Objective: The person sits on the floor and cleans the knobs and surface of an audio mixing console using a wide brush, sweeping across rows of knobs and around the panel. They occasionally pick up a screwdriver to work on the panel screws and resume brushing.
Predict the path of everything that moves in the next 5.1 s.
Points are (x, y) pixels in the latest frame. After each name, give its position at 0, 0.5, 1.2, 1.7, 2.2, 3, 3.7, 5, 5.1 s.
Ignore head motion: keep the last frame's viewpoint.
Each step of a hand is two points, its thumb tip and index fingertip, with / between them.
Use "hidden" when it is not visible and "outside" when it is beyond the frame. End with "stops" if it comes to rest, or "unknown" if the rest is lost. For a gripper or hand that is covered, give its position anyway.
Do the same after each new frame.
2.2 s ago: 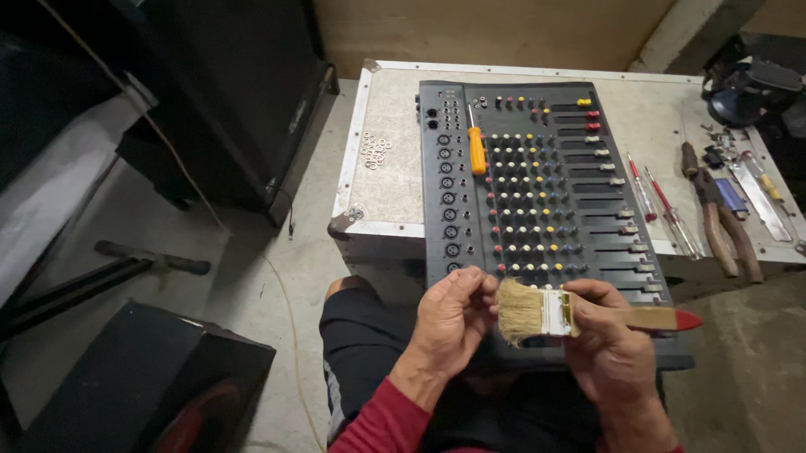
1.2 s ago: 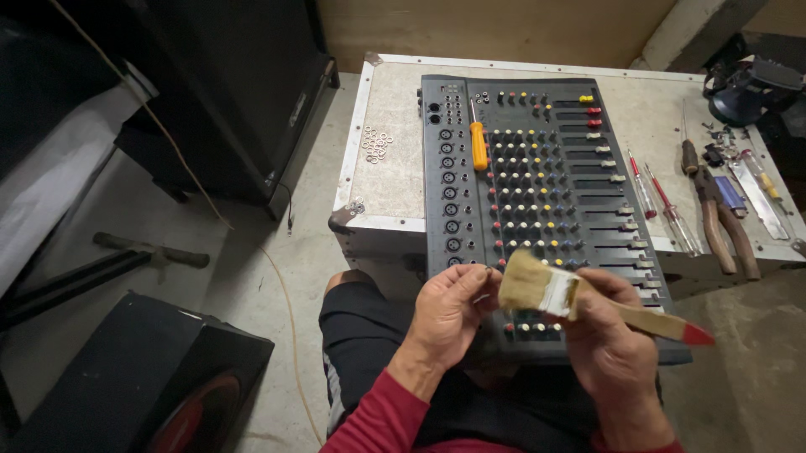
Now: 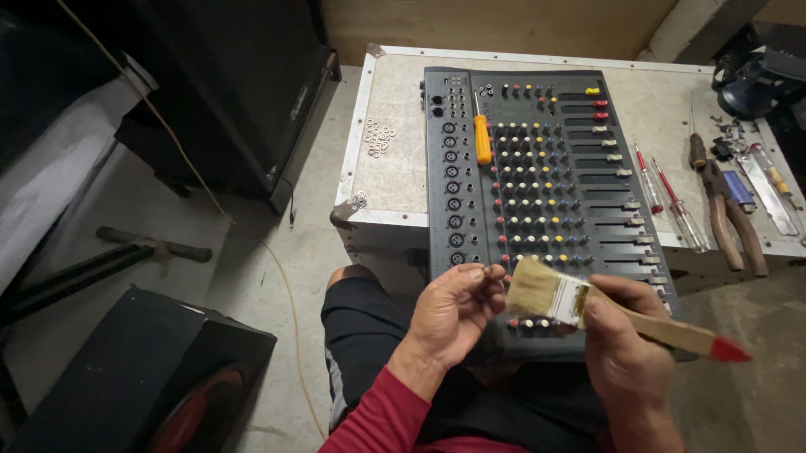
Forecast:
wide wooden paintbrush with red tip: (615, 315) (579, 331) (574, 344) (576, 345) (547, 342) (576, 339) (611, 313) stops
small metal nut: (487, 271) (489, 271) (492, 273) hidden hidden (488, 272) (504, 281) stops
left hand: (475, 273)/(480, 270) (481, 274)/(490, 274) (483, 271)/(490, 268) (485, 270)/(489, 270) (484, 271)/(485, 276) (480, 268)/(485, 270) (497, 280)/(501, 277) stops
right hand: (597, 303)/(595, 281) (550, 316)/(560, 296) (545, 320)/(551, 308) (551, 314)/(570, 298) (517, 319)/(525, 309) (548, 312)/(559, 301) (585, 294)/(597, 278) (595, 300)/(583, 288) (596, 299)/(583, 287)

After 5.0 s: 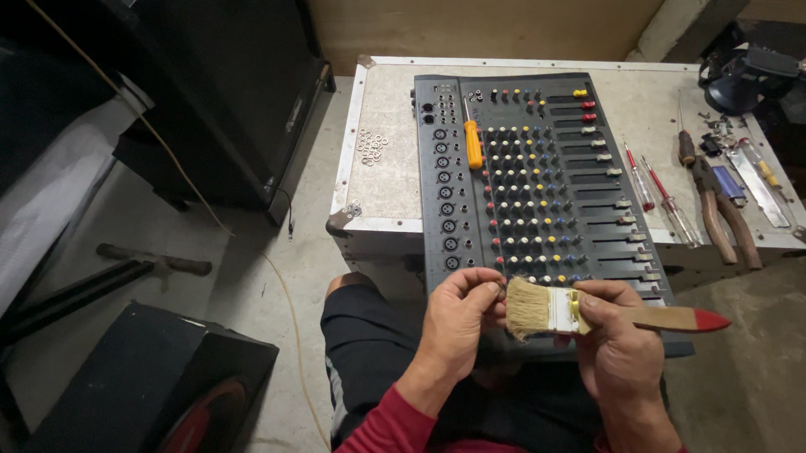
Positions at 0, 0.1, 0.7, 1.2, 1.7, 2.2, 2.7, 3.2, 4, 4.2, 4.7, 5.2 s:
wide wooden paintbrush with red tip: (607, 315) (608, 315) (616, 303) (610, 307) (599, 310) (598, 309) (605, 296) (613, 301) (595, 306) (603, 297) (596, 313) (595, 312)
right hand: (594, 299)/(582, 287) (595, 297)/(582, 286) (604, 283)/(600, 270) (598, 290)/(592, 277) (590, 296)/(577, 286) (589, 294)/(575, 284) (600, 285)/(594, 268) (607, 287)/(602, 272) (589, 292)/(576, 281) (597, 282)/(589, 270) (583, 295)/(573, 287) (589, 294)/(576, 289)

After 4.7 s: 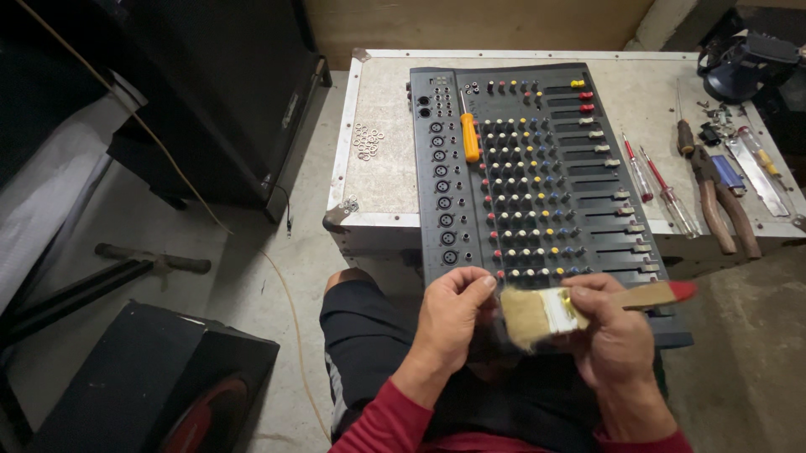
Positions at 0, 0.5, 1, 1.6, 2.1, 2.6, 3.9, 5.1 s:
left hand: (489, 279)/(493, 280) (488, 282)/(489, 273) (489, 281)/(489, 277) (494, 283)/(497, 281) (490, 282)/(494, 281) (475, 279)/(476, 281) (490, 284)/(502, 286) (493, 288)/(497, 281)

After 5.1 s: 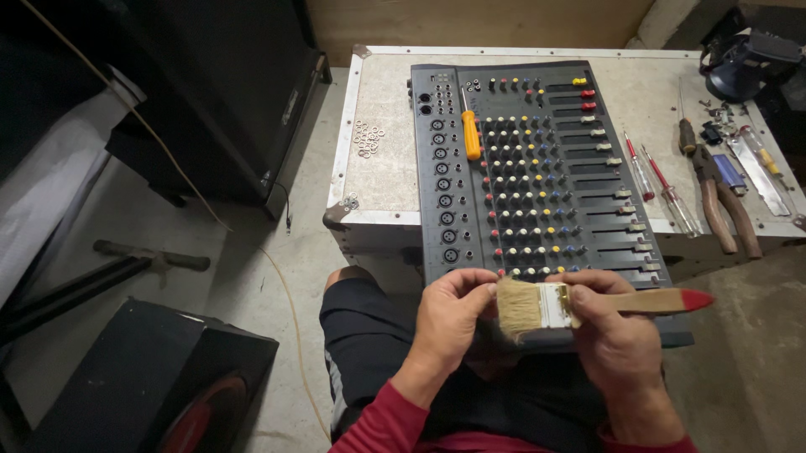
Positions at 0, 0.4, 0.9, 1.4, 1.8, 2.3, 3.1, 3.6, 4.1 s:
right hand: (582, 289)/(569, 277) (589, 286)/(583, 273) (596, 278)/(589, 262) (581, 284)/(574, 266) (542, 293)/(534, 265) (547, 297)/(543, 272) (535, 300)/(543, 278) (552, 296)/(558, 285) (554, 297)/(561, 285)

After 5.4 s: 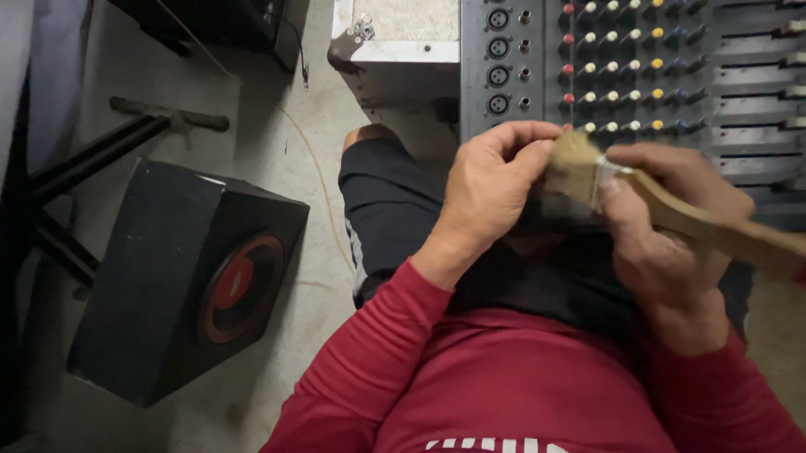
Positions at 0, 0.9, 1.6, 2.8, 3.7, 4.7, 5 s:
wide wooden paintbrush with red tip: (670, 211) (696, 218) (651, 219) (677, 207) (684, 159) (727, 138) (728, 147)
left hand: (549, 142)/(560, 135) (537, 144)/(543, 138) (533, 138)/(542, 136) (532, 134)/(530, 125) (539, 135)/(535, 108) (546, 98)/(541, 80) (568, 119)/(565, 108)
right hand: (614, 170)/(628, 154) (633, 176)/(647, 149) (593, 189)/(601, 162) (623, 172)/(648, 135) (638, 146)/(615, 125) (686, 115)/(671, 87) (666, 115)/(684, 77)

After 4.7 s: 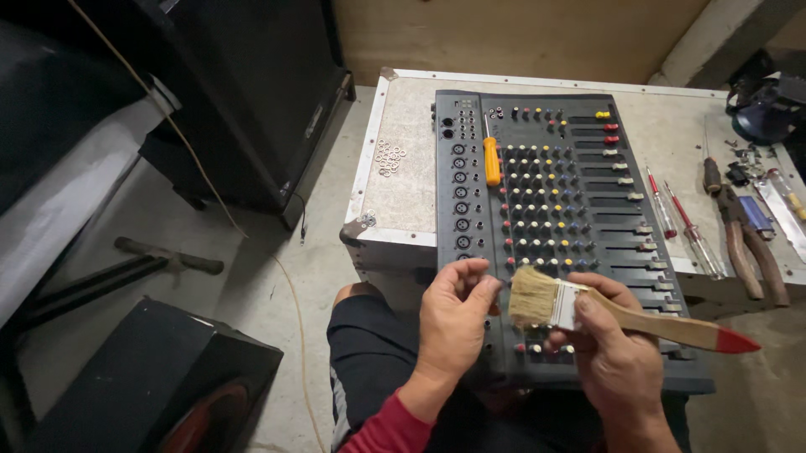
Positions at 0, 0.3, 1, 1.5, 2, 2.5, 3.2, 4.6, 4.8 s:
wide wooden paintbrush with red tip: (620, 317) (621, 325) (607, 319) (627, 319) (618, 320) (630, 324) (589, 284) (524, 264) (509, 256)
left hand: (493, 280)/(489, 266) (510, 295)/(508, 287) (495, 292)/(507, 285) (486, 287)/(493, 286) (490, 292)/(495, 279) (499, 300)/(504, 294) (470, 262)/(478, 255) (375, 218)/(371, 210) (374, 215)/(370, 206)
right hand: (589, 299)/(576, 278) (575, 298)/(582, 274) (567, 303)/(562, 282) (592, 298)/(586, 278) (589, 302)/(577, 283) (592, 298)/(596, 279) (554, 271)/(544, 251) (484, 254)/(486, 235) (472, 247)/(473, 232)

